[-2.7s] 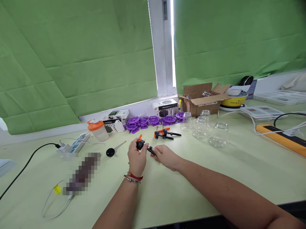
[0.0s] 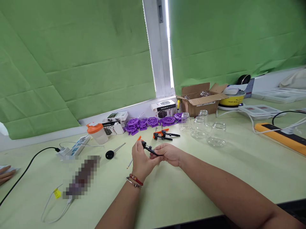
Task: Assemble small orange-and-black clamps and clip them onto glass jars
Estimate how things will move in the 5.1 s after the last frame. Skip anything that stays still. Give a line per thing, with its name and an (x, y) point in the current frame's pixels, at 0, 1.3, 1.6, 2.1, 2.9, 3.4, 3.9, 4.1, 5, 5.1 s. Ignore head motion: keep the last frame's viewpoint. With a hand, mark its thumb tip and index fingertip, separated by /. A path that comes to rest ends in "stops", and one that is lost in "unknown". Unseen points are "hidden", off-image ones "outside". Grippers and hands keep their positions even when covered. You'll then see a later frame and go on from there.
orange-and-black clamp assembly: (147, 147) (142, 146) (140, 146) (143, 148) (145, 151) stops
left hand: (160, 155)/(144, 139) (153, 152)/(140, 138) (152, 152)/(138, 138) (155, 155)/(142, 140) (155, 160)/(145, 143) (155, 160)/(146, 143) (155, 161)/(147, 144) (155, 160)/(146, 144) (152, 158)/(144, 144) (153, 157)/(144, 144)
right hand: (153, 152)/(152, 154) (159, 143)/(157, 143) (160, 147)/(156, 145) (160, 146)/(158, 149) (152, 152)/(151, 153) (154, 153)/(150, 154) (156, 152)/(152, 155) (156, 151)/(152, 155) (154, 157)/(151, 153) (154, 157)/(152, 154)

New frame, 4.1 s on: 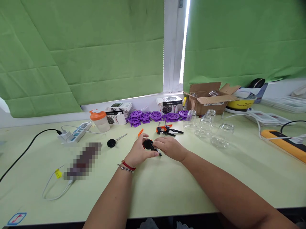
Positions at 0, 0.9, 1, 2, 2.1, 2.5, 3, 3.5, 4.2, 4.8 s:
orange-and-black clamp assembly: (149, 144) (147, 143) (147, 143) (147, 144) (147, 143) (147, 144) (147, 143) (147, 137) (147, 137) (147, 128)
left hand: (158, 153)/(150, 136) (156, 151)/(147, 136) (156, 150)/(147, 136) (156, 152)/(148, 136) (156, 152)/(148, 136) (156, 152)/(148, 137) (157, 152)/(147, 136) (158, 152)/(144, 128) (145, 134)/(146, 137) (141, 140)/(143, 133)
right hand: (159, 145)/(155, 148) (157, 150)/(154, 146) (157, 151)/(155, 147) (157, 151)/(153, 145) (157, 150)/(153, 145) (157, 151)/(152, 144) (156, 146)/(157, 153) (152, 146)/(153, 153) (158, 142)/(159, 143) (153, 131)/(153, 133)

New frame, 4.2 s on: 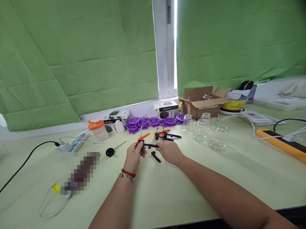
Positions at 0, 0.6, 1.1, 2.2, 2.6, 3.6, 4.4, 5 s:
orange-and-black clamp assembly: (145, 144) (145, 134) stops
round black clamp body with metal rod: (110, 152) (110, 152) (110, 152) (114, 149) (115, 150) (117, 144) (137, 143) (138, 142)
orange clamp lever: hidden (137, 141) (137, 141) (136, 140) (135, 142) (137, 146) (163, 143) (160, 142)
left hand: (143, 141)/(144, 144) (140, 147)/(141, 140) (143, 150)/(145, 144) (116, 147)/(113, 147) (116, 150)/(112, 151) (122, 142)/(119, 140) (143, 143)/(140, 138) (146, 143)/(140, 139)
right hand: (157, 148)/(158, 149) (152, 137)/(152, 139) (152, 139)/(153, 141) (141, 150)/(137, 149) (140, 152)/(141, 155) (143, 143)/(140, 142) (156, 136)/(156, 134) (155, 136)/(154, 134)

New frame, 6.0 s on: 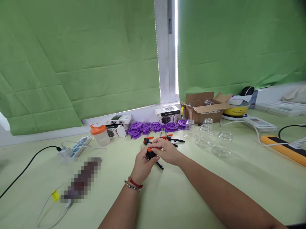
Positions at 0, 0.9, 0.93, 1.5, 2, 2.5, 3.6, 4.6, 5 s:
round black clamp body with metal rod: (151, 155) (128, 147) (127, 147) (128, 146) (140, 149) (149, 153) (150, 156) (142, 153) (142, 153)
orange clamp lever: (150, 149) (137, 142) (136, 142) (135, 142) (143, 144) (157, 151) (148, 151) (144, 147) (145, 145)
small metal pin: hidden (140, 152) (140, 152) (143, 151) (147, 150) (152, 143) hidden hidden hidden
left hand: (159, 157)/(157, 146) (134, 144)/(129, 140) (132, 144)/(128, 141) (134, 144)/(129, 140) (146, 149)/(142, 143) (155, 153)/(152, 145) (158, 157)/(153, 152) (147, 148)/(145, 153) (145, 147)/(144, 153)
right hand: (153, 149)/(147, 151) (156, 147)/(150, 144) (155, 149)/(149, 148) (144, 168)/(144, 170) (149, 147)/(148, 148) (156, 139)/(157, 140) (151, 150)/(150, 155) (159, 168)/(160, 162) (164, 160)/(163, 163)

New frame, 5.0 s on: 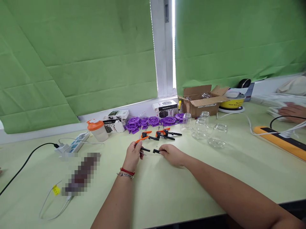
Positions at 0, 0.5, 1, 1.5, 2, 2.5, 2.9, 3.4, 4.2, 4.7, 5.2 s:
black clamp handle piece: (158, 152) (154, 154) (151, 153) (150, 153) (149, 155) (149, 155) (150, 155) (152, 155) (156, 155) (154, 150) (153, 149)
left hand: (143, 140)/(142, 146) (145, 141)/(145, 145) (145, 140)/(144, 144) (142, 140)/(144, 143) (139, 140)/(143, 145) (139, 141)/(142, 146) (140, 141)/(144, 147) (142, 142)/(144, 139) (145, 143)/(144, 135) (146, 141)/(144, 135) (145, 142)/(142, 137)
right hand: (161, 152)/(160, 155) (158, 154)/(159, 159) (154, 155)/(154, 160) (154, 156)/(153, 161) (154, 157)/(153, 162) (154, 158)/(157, 163) (155, 156)/(156, 161) (150, 153)/(152, 161) (154, 150)/(152, 155) stops

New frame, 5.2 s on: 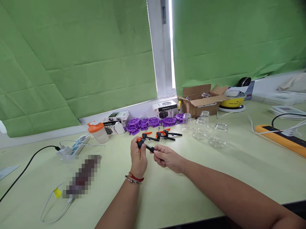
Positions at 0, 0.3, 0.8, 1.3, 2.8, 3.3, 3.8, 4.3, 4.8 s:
orange clamp lever: (139, 140) (139, 139) (141, 148) (141, 148) (142, 147) (141, 147) (142, 147) (142, 143) (142, 143)
right hand: (154, 151)/(154, 154) (153, 151)/(151, 148) (154, 151)/(152, 149) (155, 152)/(151, 149) (155, 154)/(151, 149) (155, 153)/(151, 149) (155, 152)/(153, 150) (157, 151)/(156, 150) (158, 153)/(156, 149)

